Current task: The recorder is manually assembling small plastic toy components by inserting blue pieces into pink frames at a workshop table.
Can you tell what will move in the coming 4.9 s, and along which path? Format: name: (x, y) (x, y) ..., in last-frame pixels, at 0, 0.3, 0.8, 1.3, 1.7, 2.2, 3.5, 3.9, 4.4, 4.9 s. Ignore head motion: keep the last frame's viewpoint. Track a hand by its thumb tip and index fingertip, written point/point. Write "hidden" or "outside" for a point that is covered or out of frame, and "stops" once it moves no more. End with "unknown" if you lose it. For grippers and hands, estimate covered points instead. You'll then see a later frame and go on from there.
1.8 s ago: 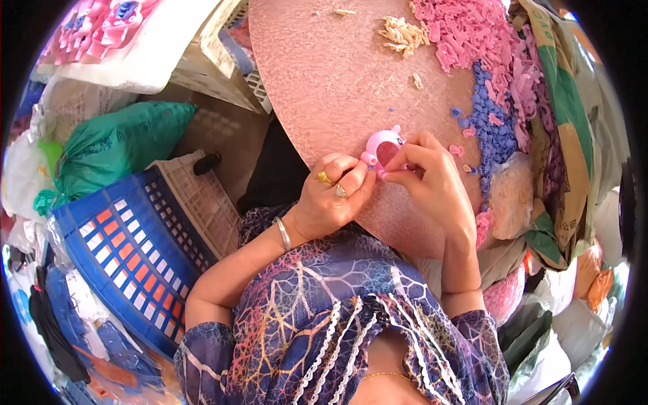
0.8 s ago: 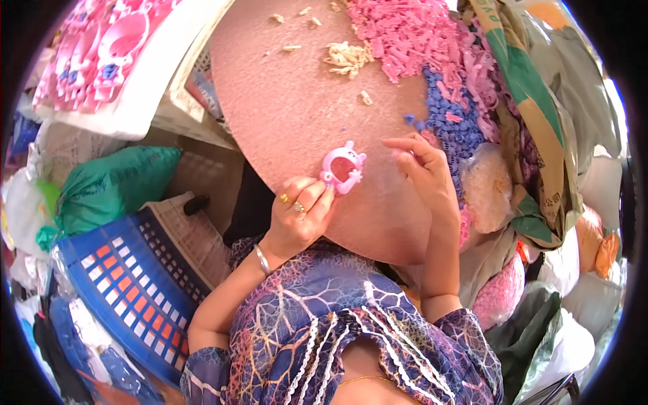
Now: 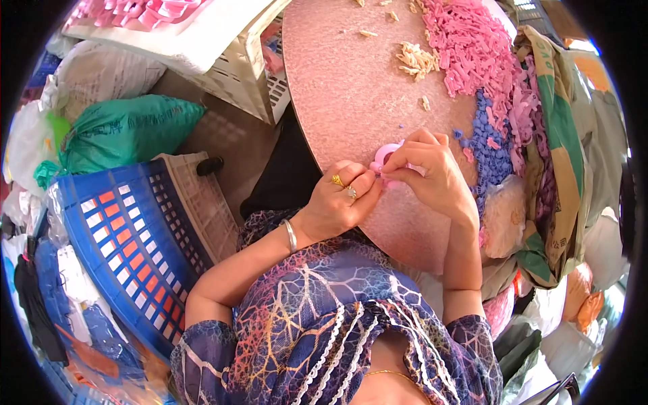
pink bear-shaped toy frame: (387, 162) (388, 165) (386, 162) (383, 166) (387, 162) (373, 123) hidden hidden hidden hidden
left hand: (372, 194)/(378, 181) (374, 191)/(380, 183) (374, 191)/(380, 182) (365, 188)/(374, 176) (361, 171)/(369, 143) (337, 134)/(354, 129) unknown
right hand: (388, 177)/(389, 169) (391, 167)/(392, 163) (386, 164)/(386, 161) (436, 138)/(435, 131) (433, 137)/(430, 132) (428, 138)/(426, 135) (430, 141)/(428, 137) (409, 137)/(411, 131) (462, 143)/(466, 141) (504, 154)/(513, 152)

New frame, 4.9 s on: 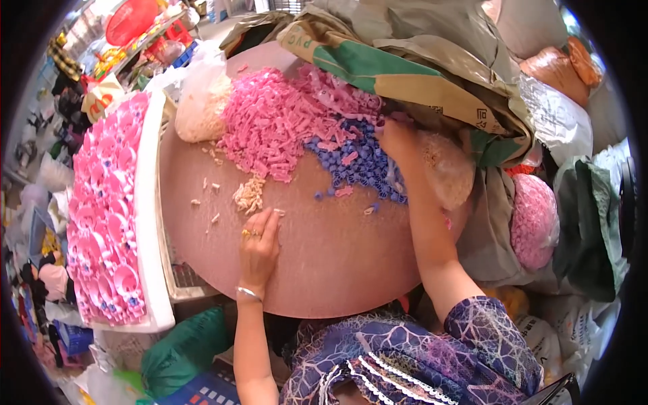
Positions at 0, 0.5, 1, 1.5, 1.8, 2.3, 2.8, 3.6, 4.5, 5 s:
pink bear-shaped toy frame: (384, 129) (312, 204) (293, 226) (308, 214) (308, 214) (295, 196) (255, 219) (239, 201) (253, 245) (279, 241)
small cream plastic peg: (279, 212) (279, 212) (279, 212) (279, 212) (279, 212) (279, 212) (279, 212) (279, 212) (279, 212) (283, 224)
left hand: (275, 227)/(276, 213) (284, 238)/(271, 215) (303, 253)/(288, 221) (343, 287)/(342, 271) (333, 288)/(334, 276) (286, 209)/(296, 187) (265, 233)/(248, 222) (248, 215)/(227, 195) (264, 266)/(230, 255) (290, 268)/(259, 248)
right hand: (381, 131)/(383, 120) (326, 217)/(326, 211) (304, 220)/(299, 228) (333, 188)/(333, 207) (429, 219)/(420, 223) (467, 248)/(458, 244) (467, 217)/(459, 211) (461, 205)/(447, 192) (288, 213)/(277, 209) (324, 211)/(323, 208)

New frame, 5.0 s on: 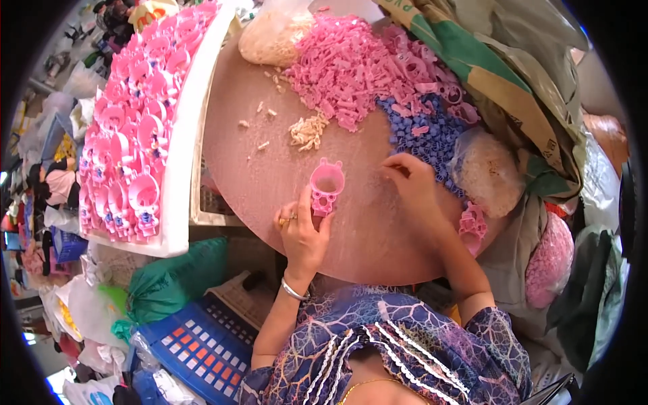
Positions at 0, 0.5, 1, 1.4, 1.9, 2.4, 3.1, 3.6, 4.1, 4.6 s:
pink bear-shaped toy frame: (326, 185) (329, 182) (337, 188) (341, 192) (324, 191) (326, 190) (328, 189) (326, 189) (317, 194) (322, 192)
small cream plastic peg: (339, 167) (346, 185) (324, 198) (325, 200) (312, 198) (315, 194) (312, 199) (311, 201) hidden hidden
small cream plastic peg: (425, 184) (425, 184) (425, 184) (425, 184) (425, 186) (424, 188) (330, 207) (340, 192) (419, 187) (419, 187)
left hand: (328, 216)/(306, 186) (329, 211)/(299, 185) (333, 216)/(308, 196) (337, 220)/(321, 200) (324, 216)/(305, 203) (327, 217)/(307, 193) (327, 216)/(306, 199) (329, 215)/(308, 201) (321, 217)/(297, 207) (326, 217)/(303, 206)
right hand: (383, 171)/(382, 167) (355, 184)/(351, 179) (343, 199)/(335, 198) (345, 204)/(336, 197) (409, 147)/(405, 136) (427, 189)/(428, 183) (341, 210)/(339, 205) (351, 195)/(349, 191) (431, 147)/(432, 147) (398, 161)/(402, 150)

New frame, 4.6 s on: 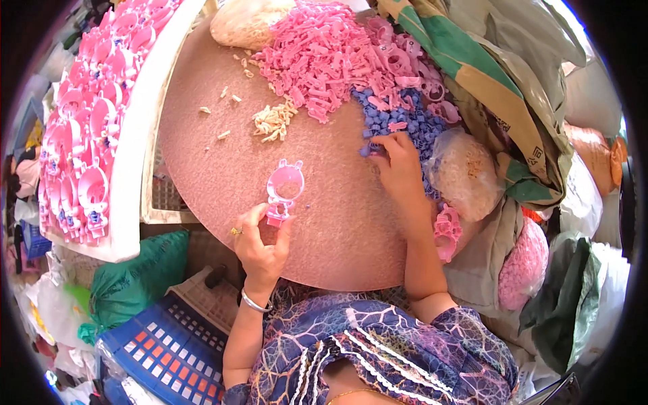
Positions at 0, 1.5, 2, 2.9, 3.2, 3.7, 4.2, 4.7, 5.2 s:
pink bear-shaped toy frame: (285, 189) (300, 189) (296, 189) (284, 184) (294, 183) (307, 192) (306, 193) (308, 193) (305, 188)
small blue plastic insert: (376, 148) (295, 207) (309, 188) (318, 188) (327, 181) (311, 196) (296, 212) (298, 209) (295, 206)
left hand: (288, 217)/(263, 204) (299, 218)/(281, 202) (300, 219)/(277, 198) (285, 213)/(254, 198) (293, 213)/(266, 196) (297, 223)/(283, 199) (299, 222)/(282, 196) (300, 223)/(283, 199) (298, 218)/(277, 198)
right hand: (370, 158)/(374, 146) (301, 210)/(306, 200) (315, 199)/(321, 187) (327, 186)/(320, 176) (327, 188)/(319, 178) (309, 217)/(296, 208) (307, 215)/(297, 204) (313, 206)/(306, 200) (327, 200)/(312, 190)

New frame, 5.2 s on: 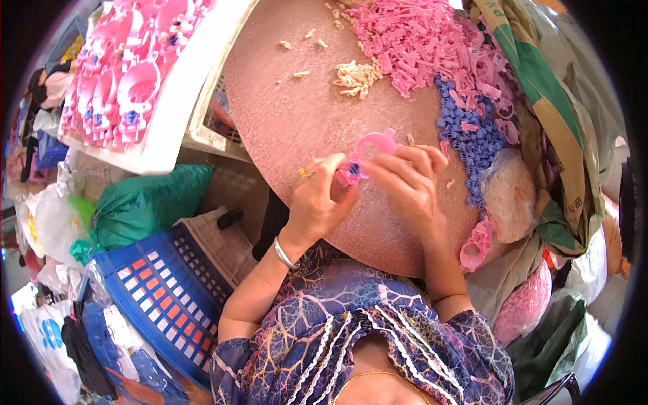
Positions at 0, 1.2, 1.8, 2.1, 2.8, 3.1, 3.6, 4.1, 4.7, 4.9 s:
small cream plastic peg: (410, 139) (358, 160) hidden hidden hidden hidden hidden hidden hidden hidden
small cream plastic peg: (450, 183) (450, 183) (450, 183) (450, 183) (445, 183) (443, 183) (406, 157) (386, 153) (364, 168) (364, 169)
left hand: (351, 182)/(340, 155) (350, 185)/(342, 154) (352, 188)/(350, 159) (352, 187)/(355, 162) (348, 182)/(332, 158) (347, 180)/(330, 155) (350, 180)/(337, 155) (351, 183)/(337, 155) (350, 182)/(344, 159) (348, 182)/(346, 159)
right hand: (389, 173)/(380, 158) (372, 168)/(370, 156) (371, 174)/(360, 155) (371, 173)/(361, 146) (429, 144)/(429, 126) (451, 187)/(460, 184) (414, 164)/(411, 152) (396, 164)/(385, 155) (366, 178)/(371, 170) (367, 179)/(371, 171)

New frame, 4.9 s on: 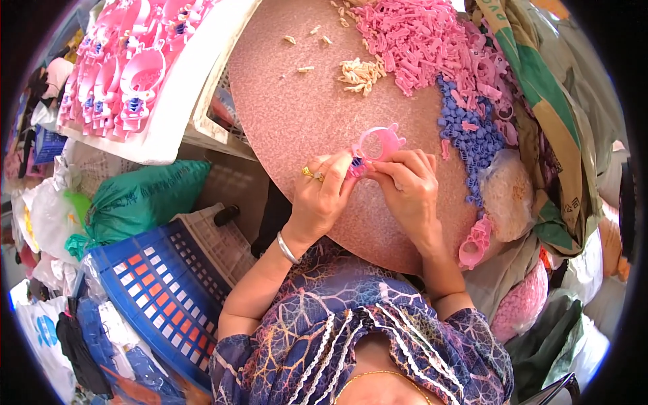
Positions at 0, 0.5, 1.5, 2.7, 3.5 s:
pink bear-shaped toy frame: (374, 149) (379, 151) (377, 152) (368, 147) (341, 227)
small blue plastic insert: (356, 161) (360, 164) hidden (353, 162) (330, 243)
left hand: (352, 176)/(352, 152) (352, 178)/(356, 156) (355, 183)/(357, 168) (354, 173)/(348, 147) (314, 229)/(330, 224)
right hand: (371, 173)/(376, 165) (374, 175)/(378, 156) (372, 163)/(399, 143) (377, 165)/(386, 132) (352, 211)/(347, 199)

